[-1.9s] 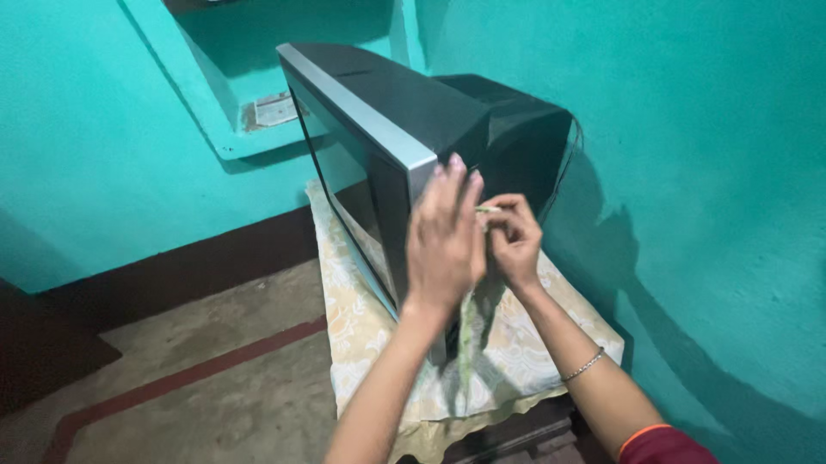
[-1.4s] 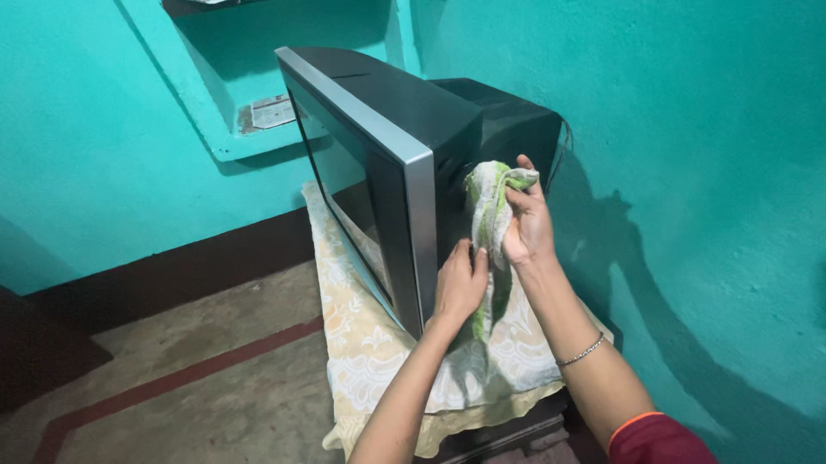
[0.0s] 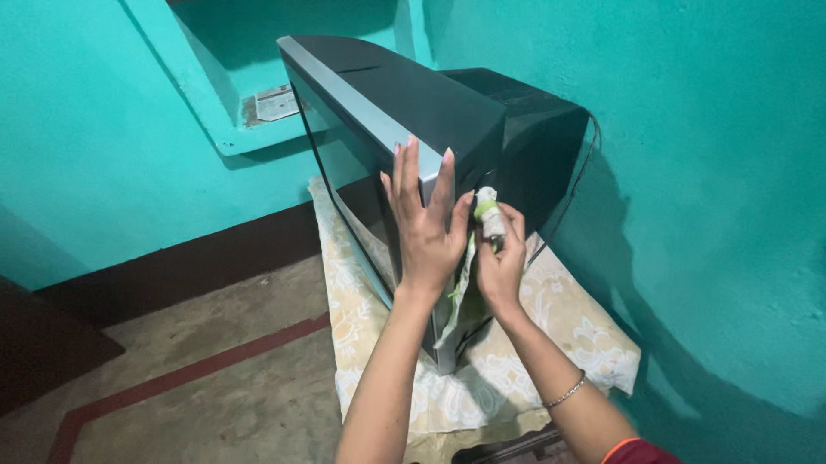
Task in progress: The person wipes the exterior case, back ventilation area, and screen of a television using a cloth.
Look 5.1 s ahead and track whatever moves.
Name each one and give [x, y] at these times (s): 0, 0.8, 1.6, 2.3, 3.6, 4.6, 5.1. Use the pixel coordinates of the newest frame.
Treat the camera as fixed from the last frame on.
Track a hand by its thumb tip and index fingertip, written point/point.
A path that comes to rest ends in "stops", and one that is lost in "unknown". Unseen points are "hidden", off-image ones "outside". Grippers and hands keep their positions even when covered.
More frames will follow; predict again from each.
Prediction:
green and white cloth: [478, 245] [482, 247] [481, 258] [467, 278] [480, 303] stops
left hand: [468, 195]/[451, 151] [472, 197]/[408, 158] [464, 215]/[394, 161] [457, 251]/[395, 205] [445, 279]/[397, 248] unknown
right hand: [480, 230]/[483, 207] [471, 275]/[472, 229] [462, 300]/[443, 275] [459, 302]/[449, 277] [479, 302]/[470, 287] [456, 328]/[457, 305] [459, 334]/[453, 319]

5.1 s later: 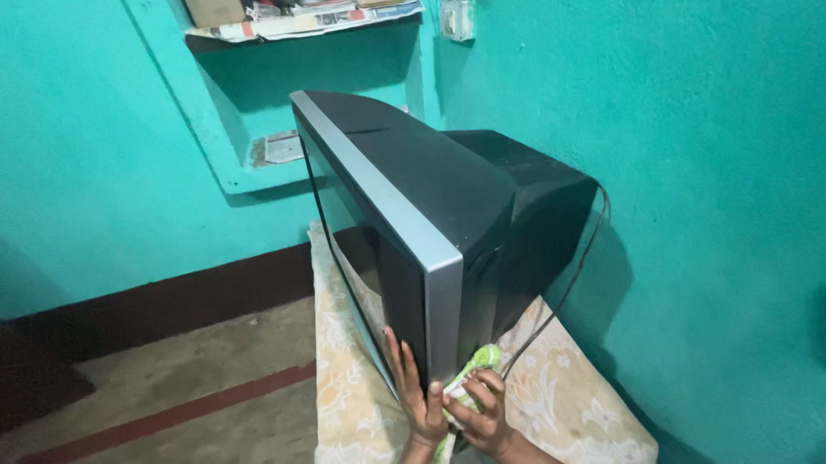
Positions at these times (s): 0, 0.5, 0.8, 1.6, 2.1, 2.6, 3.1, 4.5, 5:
green and white cloth: [470, 380] [469, 401] [472, 416] [474, 413] [472, 428] [470, 436] [475, 430] [497, 249] [486, 269]
left hand: [435, 381]/[404, 340] [440, 380]/[407, 338] [442, 390]/[402, 346] [446, 402]/[403, 364] [447, 407]/[403, 374] [450, 405]/[406, 385] [449, 413]/[406, 390] [455, 251]/[455, 220] [453, 259]/[462, 242]
right hand: [452, 415]/[446, 399] [461, 429]/[449, 409] [467, 420]/[458, 410] [453, 426]/[458, 405] [462, 431]/[469, 401] [453, 452]/[462, 423] [452, 459]/[456, 422] [498, 242]/[502, 201] [489, 260]/[488, 234]

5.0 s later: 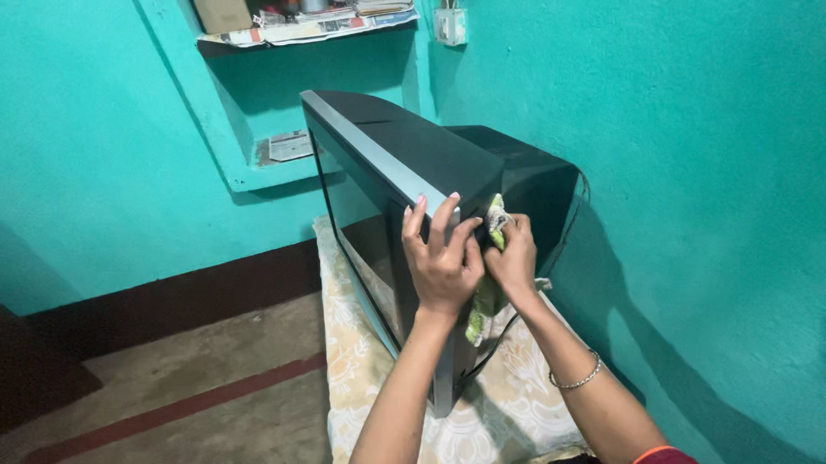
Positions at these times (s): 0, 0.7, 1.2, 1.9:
green and white cloth: [492, 251] [495, 273] [495, 277] [491, 282]
left hand: [467, 235]/[475, 221] [465, 239]/[475, 228] [482, 246]/[416, 214] [479, 246]/[414, 215]
right hand: [495, 244]/[494, 222] [501, 260]/[496, 254] [490, 273]/[497, 240] [492, 304]/[480, 272]

